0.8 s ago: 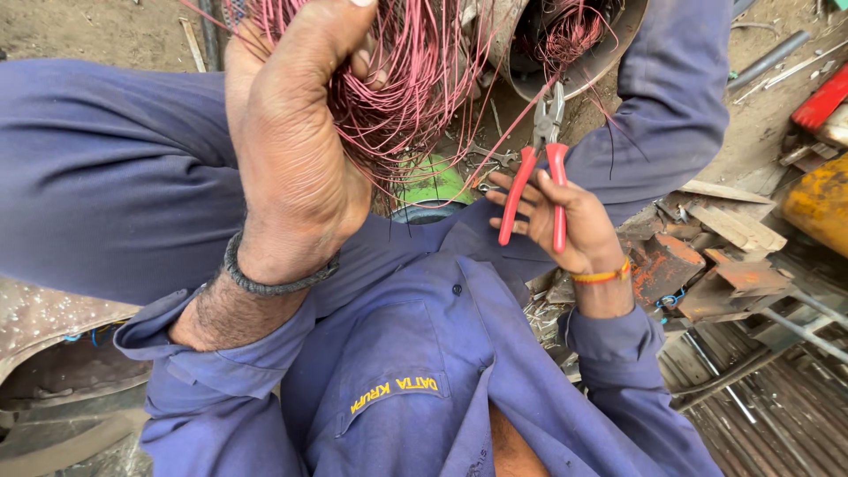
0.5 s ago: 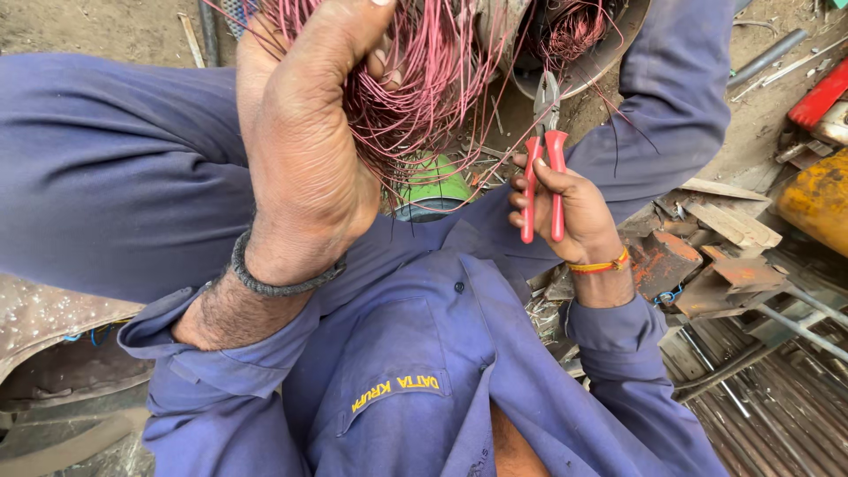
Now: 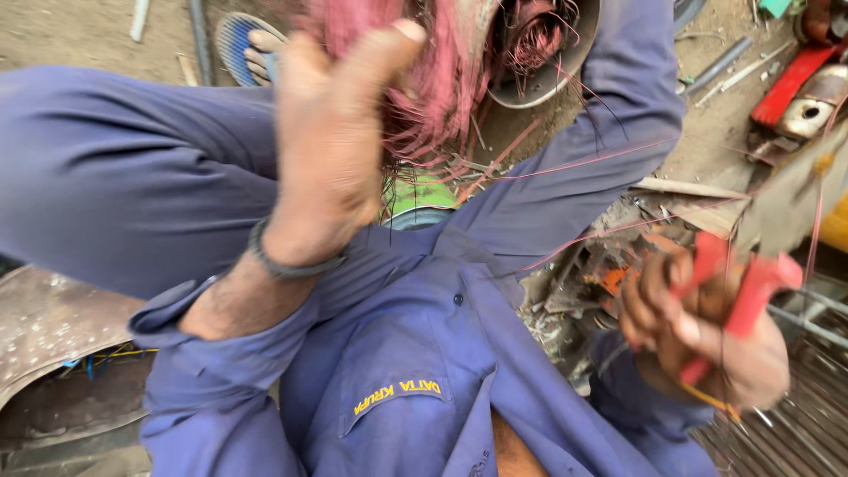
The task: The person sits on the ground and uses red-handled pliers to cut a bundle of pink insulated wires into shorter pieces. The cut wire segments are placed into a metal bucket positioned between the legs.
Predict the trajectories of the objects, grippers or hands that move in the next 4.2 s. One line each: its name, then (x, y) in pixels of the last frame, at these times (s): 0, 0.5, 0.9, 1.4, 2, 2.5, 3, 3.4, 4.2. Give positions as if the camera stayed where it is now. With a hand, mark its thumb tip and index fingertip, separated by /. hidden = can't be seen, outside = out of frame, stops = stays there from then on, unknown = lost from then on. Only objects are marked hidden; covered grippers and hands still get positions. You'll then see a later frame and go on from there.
red-handled pliers: (753, 258) (482, 223) (469, 223) (535, 171) (449, 145) (440, 136) (427, 121) (427, 121) hidden
bundle of pink wires: (411, 73) (453, 68) (418, 68) (351, 81) (352, 88) (365, 91) (369, 88) (380, 94) (440, 66)
left hand: (404, 37)/(387, 15) (464, 95)/(462, 73) (423, 52)/(405, 39) (270, 1)/(266, 46) (286, 7)/(277, 46) (300, 18)/(289, 43) (317, 8)/(304, 40) (340, 26)/(328, 52) (399, 23)/(420, 43)
right hand: (686, 336)/(680, 292) (465, 259)/(470, 210) (460, 260)/(470, 182) (512, 199)/(513, 170) (444, 161)/(464, 125) (404, 123)/(423, 88) (526, 73)/(561, 50) (586, 100)/(567, 119) (466, 108)/(468, 117)

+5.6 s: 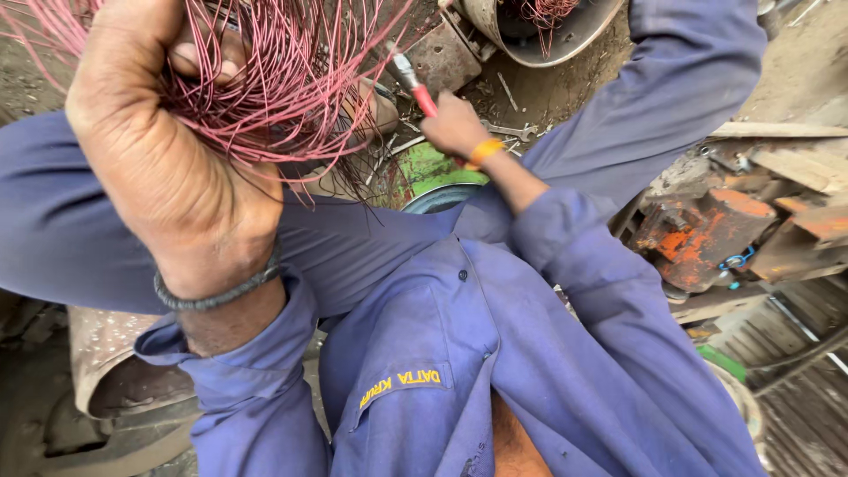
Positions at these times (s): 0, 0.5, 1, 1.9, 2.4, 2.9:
red-handled pliers: (423, 97) (528, 123) (551, 124) (722, 171) (498, 161) (451, 195)
bundle of pink wires: (272, 80) (290, 106) (293, 111) (308, 97) (410, 70) (395, 55)
left hand: outside/(196, 27) (184, 20)/(201, 75) (191, 20)/(208, 70) (231, 29)/(231, 58) (417, 38)/(426, 11) outside/(335, 7)
right hand: (434, 124)/(439, 111) (528, 170)/(515, 132) (567, 190)/(535, 148) (661, 234)/(667, 168) (467, 252)/(466, 220) (444, 268)/(431, 236)

